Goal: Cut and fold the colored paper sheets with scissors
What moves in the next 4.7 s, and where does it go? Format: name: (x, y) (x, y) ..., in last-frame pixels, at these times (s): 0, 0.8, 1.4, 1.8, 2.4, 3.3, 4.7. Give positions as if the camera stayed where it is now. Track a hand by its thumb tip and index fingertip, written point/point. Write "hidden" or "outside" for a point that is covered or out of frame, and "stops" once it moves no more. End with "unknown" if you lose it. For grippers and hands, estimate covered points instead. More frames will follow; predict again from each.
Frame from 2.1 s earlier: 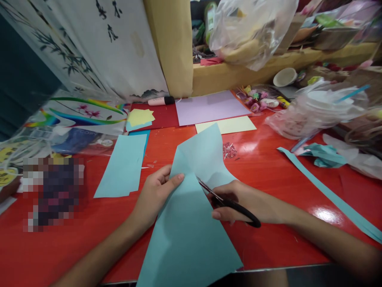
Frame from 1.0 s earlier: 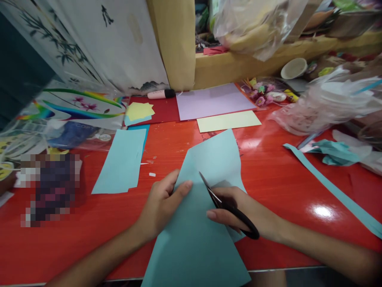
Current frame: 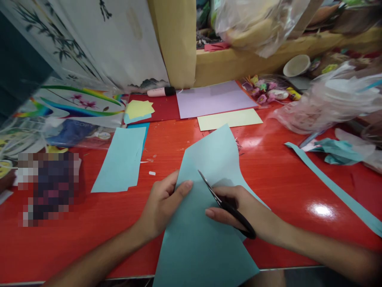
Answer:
black-handled scissors: (224, 206) (223, 204) (223, 202) (223, 202) (224, 200) (222, 193) (256, 141)
large light blue paper sheet: (196, 238) (196, 238) (199, 239) (200, 239) (205, 244) (195, 240) (195, 222)
light blue paper offcut: (226, 163) (223, 167) (226, 174) (228, 175) (232, 179) (223, 175) (223, 175)
left hand: (192, 182)/(194, 186) (192, 181)/(195, 184) (197, 185)/(199, 190) (201, 187)/(205, 190) (205, 192)/(209, 194) (202, 189)/(206, 194) (187, 177)/(188, 163)
right hand: (204, 219)/(209, 214) (203, 216)/(215, 215) (204, 213)/(212, 214) (205, 210)/(209, 212) (206, 208)/(208, 209) (204, 201)/(214, 207) (222, 166)/(221, 163)

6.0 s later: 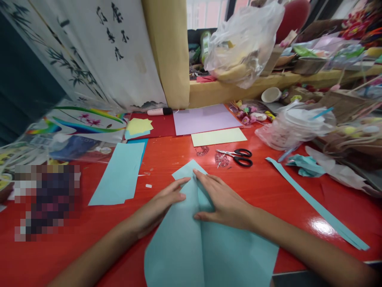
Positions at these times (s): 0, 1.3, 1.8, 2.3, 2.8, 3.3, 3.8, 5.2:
large light blue paper sheet: (200, 238) (203, 208) (192, 211) (179, 192) (188, 200) (180, 177) (181, 172) (187, 165)
left hand: (187, 194)/(193, 181) (177, 184)/(182, 177) (158, 183)/(166, 183) (168, 242)/(178, 240) (192, 210)/(199, 190) unknown
right hand: (196, 219)/(194, 171) (202, 207)/(190, 185) (213, 235)/(194, 184) (224, 186)/(209, 186) (215, 188)/(206, 196) (206, 174)/(204, 172) (202, 161)/(207, 164) (216, 151)/(211, 148)

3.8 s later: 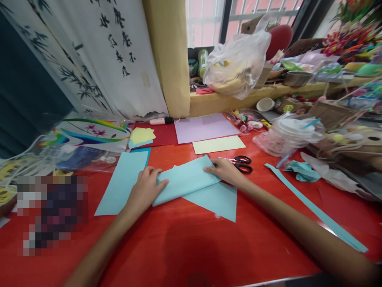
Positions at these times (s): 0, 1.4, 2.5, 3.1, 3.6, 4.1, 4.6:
large light blue paper sheet: (185, 179) (191, 173) (194, 175) stops
left hand: (169, 178)/(163, 170) (162, 170)/(161, 170) stops
right hand: (205, 168)/(209, 171) (218, 159)/(213, 156) (223, 155)/(217, 157) (222, 156)/(218, 160) stops

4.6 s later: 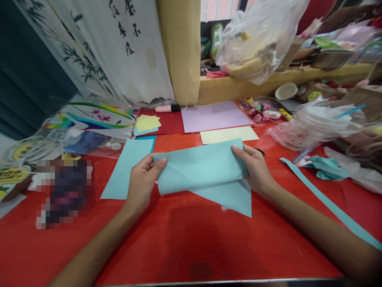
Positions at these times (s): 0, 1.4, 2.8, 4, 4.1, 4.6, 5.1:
left hand: (166, 159)/(167, 162) (166, 160)/(167, 161) (172, 166)/(173, 170) (171, 162)/(170, 163) stops
right hand: (233, 146)/(228, 151) (235, 146)/(231, 153) (227, 151)/(224, 158) (231, 148)/(228, 153) (231, 148)/(227, 152) stops

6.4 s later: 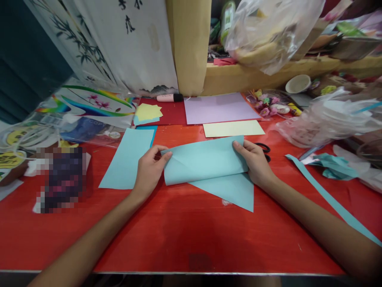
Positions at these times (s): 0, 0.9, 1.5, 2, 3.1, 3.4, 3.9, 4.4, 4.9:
large light blue paper sheet: (205, 161) (206, 156) (201, 169) stops
left hand: (171, 153)/(170, 153) (162, 148)/(162, 149) (168, 157)/(167, 160) (168, 158)/(167, 157) (165, 160)/(171, 159) (166, 163)/(171, 163) (181, 171)/(177, 156) stops
right hand: (235, 143)/(229, 144) (248, 142)/(243, 150) (226, 152)/(238, 162) (225, 152)/(236, 162) (225, 153)/(234, 162) (225, 153)/(233, 162) (226, 151)/(229, 156) (165, 233)/(167, 187) (206, 219)/(201, 185)

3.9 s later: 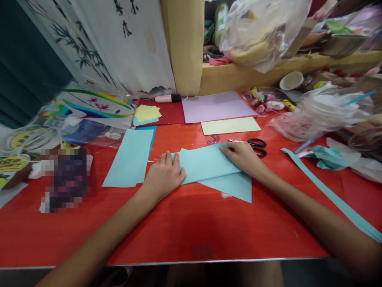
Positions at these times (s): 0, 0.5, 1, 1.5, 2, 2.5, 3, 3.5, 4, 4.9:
left hand: (182, 168)/(177, 154) (178, 168)/(178, 154) (179, 168)/(178, 153) (186, 170)/(189, 159) (196, 190)/(206, 181) (159, 202)/(173, 188) (155, 205)/(163, 190) (230, 187)/(229, 165) (234, 191)/(227, 176) (220, 186)/(226, 178)
right hand: (224, 147)/(227, 152) (168, 225)/(168, 183) (206, 211)/(200, 180) (245, 200)/(236, 175) (247, 198)/(236, 175) (247, 198)/(237, 174) (251, 197)/(241, 175) (254, 195)/(243, 177) (241, 193)/(255, 191) (233, 203)/(240, 190)

